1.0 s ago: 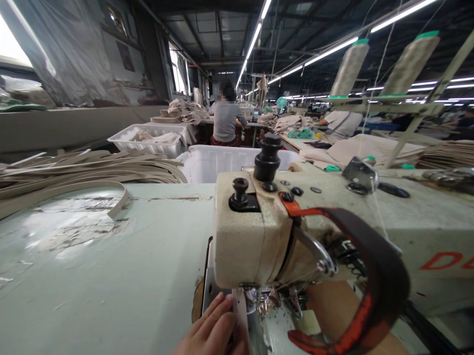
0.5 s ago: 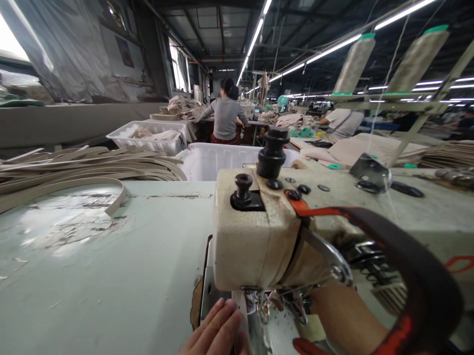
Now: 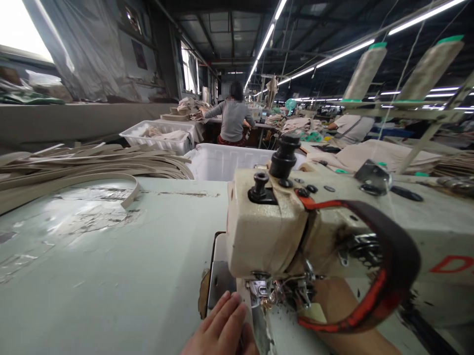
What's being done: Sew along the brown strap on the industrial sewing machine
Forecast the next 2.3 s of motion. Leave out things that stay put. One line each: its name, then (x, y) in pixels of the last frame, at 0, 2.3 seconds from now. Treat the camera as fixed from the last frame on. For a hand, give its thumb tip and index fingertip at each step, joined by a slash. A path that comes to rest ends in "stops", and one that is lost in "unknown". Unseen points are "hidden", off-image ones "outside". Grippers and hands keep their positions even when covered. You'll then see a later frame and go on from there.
left hand: (242, 326)/(248, 305) (239, 268)/(246, 261)

